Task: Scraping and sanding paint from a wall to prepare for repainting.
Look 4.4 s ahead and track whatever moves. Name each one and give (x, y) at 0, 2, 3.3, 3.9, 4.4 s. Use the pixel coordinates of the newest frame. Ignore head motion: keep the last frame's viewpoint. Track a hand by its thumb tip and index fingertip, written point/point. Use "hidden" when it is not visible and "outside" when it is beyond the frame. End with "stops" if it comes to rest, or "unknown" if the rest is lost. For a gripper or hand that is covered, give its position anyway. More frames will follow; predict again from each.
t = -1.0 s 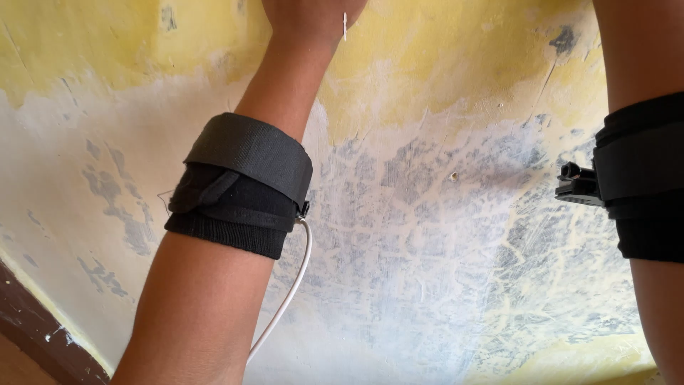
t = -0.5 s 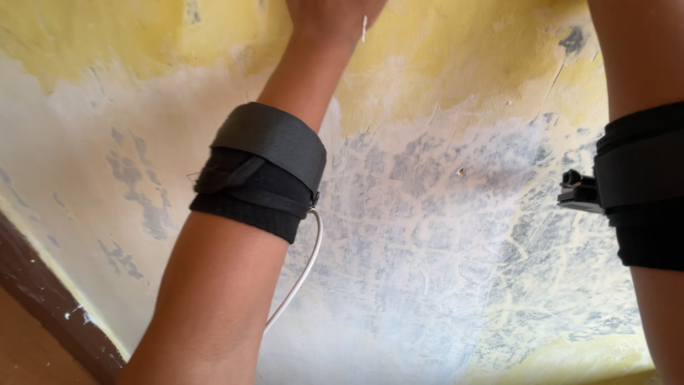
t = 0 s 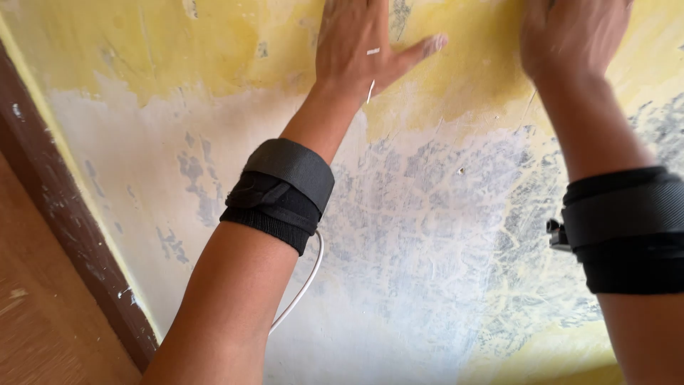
left hand: (442, 42)/outside outside/(165, 382) outside outside outside
right hand: outside outside/(312, 384) outside outside outside

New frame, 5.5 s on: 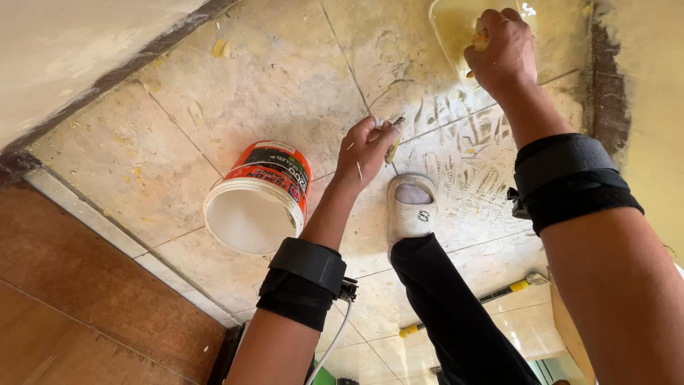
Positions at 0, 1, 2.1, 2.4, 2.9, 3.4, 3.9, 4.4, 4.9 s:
folded piece of sandpaper: (392, 139) (446, 99) (449, 76) (493, 82) (481, 87) (516, 78) (503, 71) (422, 88) (388, 96)
orange rag: (480, 41) (505, 104) (504, 108) (503, 71) (516, 65) (500, 48) (513, 52) (496, 65) (485, 72)
left hand: (397, 128)/(391, 137) (436, 95)/(440, 91) (441, 72)/(440, 66) (476, 93)/(470, 82) (469, 95)/(465, 99) (491, 96)/(495, 81) (482, 92)/(484, 75) (409, 93)/(408, 89) (369, 96)/(376, 95)
right hand: (478, 53)/(481, 29) (497, 76)/(507, 65) (530, 52)/(510, 74) (528, 31)/(510, 49) (504, 43)/(506, 55) (529, 28)/(516, 41) (504, 49)/(519, 37) (521, 66)/(509, 66) (502, 100)/(493, 88)

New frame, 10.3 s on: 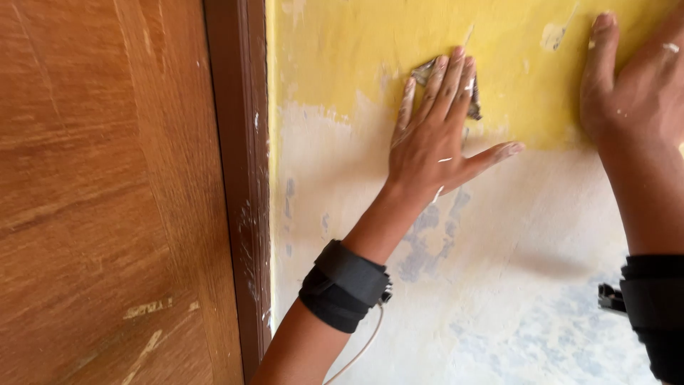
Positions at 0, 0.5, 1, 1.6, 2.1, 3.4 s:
folded piece of sandpaper: (449, 86) (435, 88) (438, 85) (434, 114) (420, 77) (443, 60)
left hand: (517, 157)/(470, 61) (495, 173)/(443, 81) (499, 170)/(450, 64) (467, 157)/(447, 109) (419, 99)/(431, 64) (431, 55)/(440, 51)
right hand: (612, 44)/(679, 9) (608, 49)/(652, 14) (609, 41)/(641, 13) (624, 44)/(675, 7) (624, 46)/(680, 18) (617, 46)/(667, 25)

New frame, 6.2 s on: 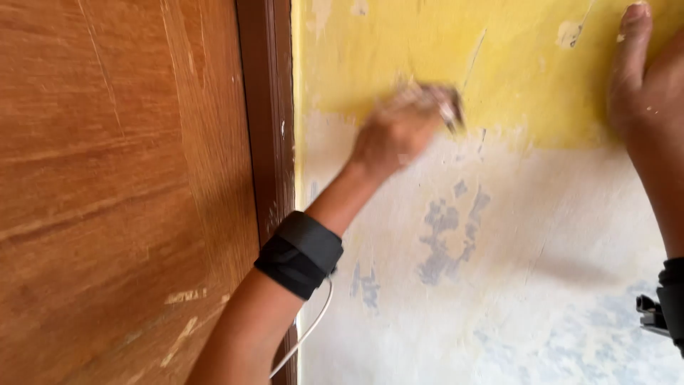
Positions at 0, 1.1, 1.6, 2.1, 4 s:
folded piece of sandpaper: (440, 105) (411, 42) (438, 26) (440, 53) (515, 78)
left hand: (432, 101)/(437, 91) (420, 54)/(428, 41) (445, 65)/(451, 51) (435, 57)/(443, 43) (515, 107)/(524, 75)
right hand: (634, 36)/(672, 22) (624, 8)/outside outside (614, 8)/outside (659, 36)/(670, 28)

